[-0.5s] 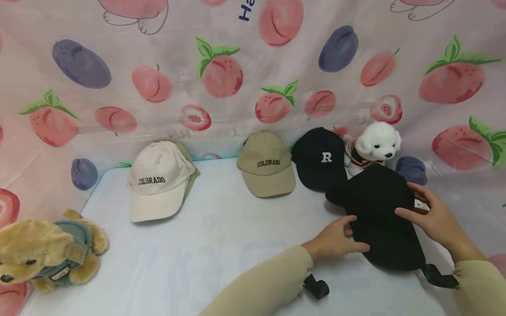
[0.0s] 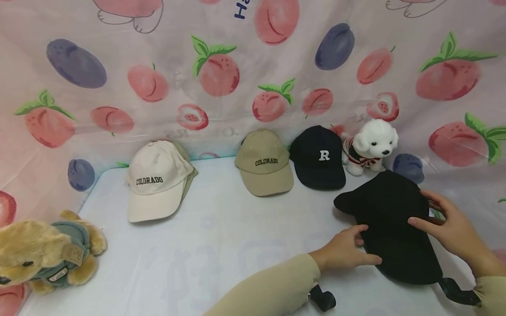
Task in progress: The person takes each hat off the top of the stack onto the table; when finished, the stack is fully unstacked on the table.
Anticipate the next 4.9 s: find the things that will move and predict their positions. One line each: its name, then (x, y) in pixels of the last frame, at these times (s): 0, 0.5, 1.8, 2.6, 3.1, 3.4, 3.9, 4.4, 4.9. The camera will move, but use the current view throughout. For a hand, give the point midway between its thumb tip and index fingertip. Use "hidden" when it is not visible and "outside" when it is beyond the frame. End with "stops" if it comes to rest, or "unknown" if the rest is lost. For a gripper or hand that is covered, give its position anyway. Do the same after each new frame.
plain black cap: (394, 225) (401, 230) (374, 210) (375, 208) (367, 210) stops
left hand: (374, 242) (381, 248) (361, 226) (349, 224) (303, 207) (270, 202) (227, 202) (197, 208) (169, 210)
right hand: (415, 202) (420, 205) (393, 188) (402, 188) (388, 185) (369, 182) (319, 185) (282, 188) (255, 187)

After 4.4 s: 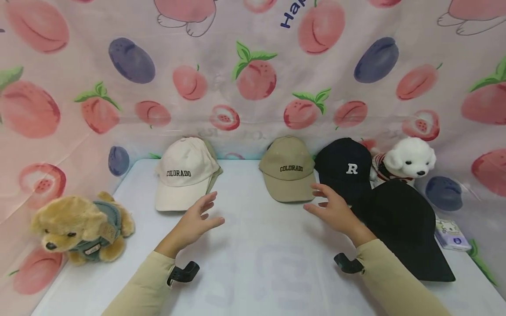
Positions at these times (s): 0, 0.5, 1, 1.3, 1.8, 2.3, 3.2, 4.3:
cream COLORADO cap: (183, 174) (183, 174) (183, 174) (183, 174) (183, 174) (184, 174) (188, 178) (195, 185)
left hand: (222, 205) (196, 204) (174, 197) (169, 195) (167, 193) (171, 192) (175, 196) (182, 200)
right hand: (308, 195) (280, 191) (258, 186) (249, 184) (239, 183) (235, 183) (222, 180) (219, 176)

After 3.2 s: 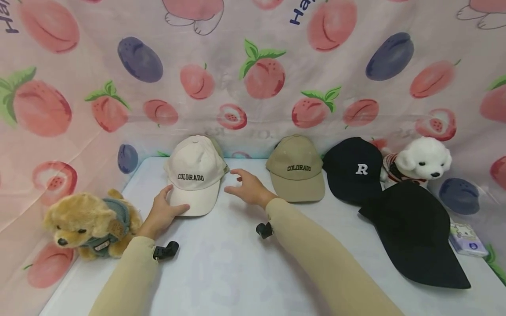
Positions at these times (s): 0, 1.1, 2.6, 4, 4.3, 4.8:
cream COLORADO cap: (195, 176) (202, 184) (217, 184) (293, 197) (309, 208) (333, 216)
left hand: (182, 194) (189, 199) (202, 196) (269, 215) (284, 223) (306, 232)
right hand: (229, 179) (225, 175) (236, 172) (313, 175) (329, 180) (352, 186)

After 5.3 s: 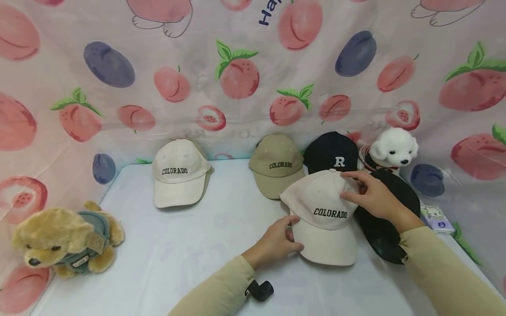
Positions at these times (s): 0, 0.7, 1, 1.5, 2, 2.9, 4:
cream COLORADO cap: (326, 215) (333, 218) (335, 218) (335, 218) (334, 218) (340, 217) (339, 214)
left hand: (302, 232) (309, 236) (311, 237) (313, 237) (312, 237) (320, 239) (265, 210)
right hand: (342, 184) (345, 188) (346, 189) (349, 189) (347, 187) (355, 186) (339, 177)

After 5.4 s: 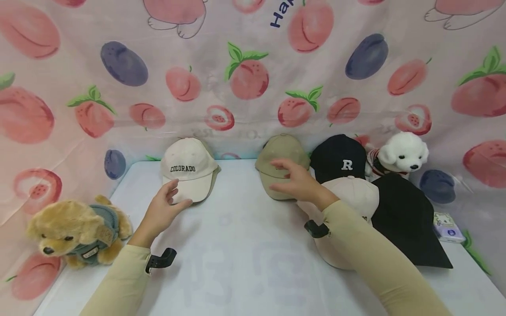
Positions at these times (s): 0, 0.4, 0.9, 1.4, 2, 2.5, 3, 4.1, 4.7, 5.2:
cream COLORADO cap: (187, 169) (187, 169) (187, 169) (187, 170) (187, 175) (187, 180) (187, 182) (193, 188) (206, 190) (221, 195)
left hand: (186, 189) (176, 182) (170, 184) (172, 184) (176, 189) (178, 193) (179, 194) (177, 195) (190, 200) (203, 208)
right hand: (271, 174) (255, 175) (244, 175) (239, 174) (230, 175) (213, 174) (202, 170) (204, 176) (217, 169) (232, 170)

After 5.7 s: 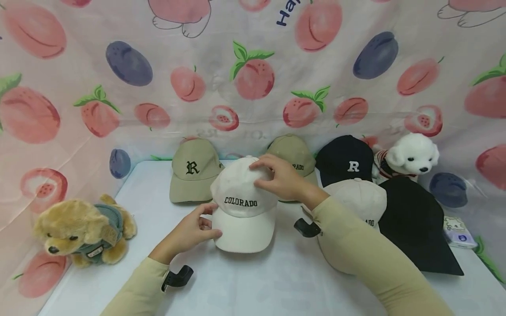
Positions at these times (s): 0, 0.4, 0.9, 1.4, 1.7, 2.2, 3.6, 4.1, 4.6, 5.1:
cream COLORADO cap: (243, 203) (256, 211) (271, 220) (284, 226) (287, 229) stops
left hand: (221, 219) (233, 228) (248, 238) (260, 245) (263, 247) (266, 251) (262, 247) (248, 232) (221, 211) (197, 196)
right hand: (254, 176) (268, 183) (285, 191) (300, 197) (304, 199) (306, 201) (305, 200) stops

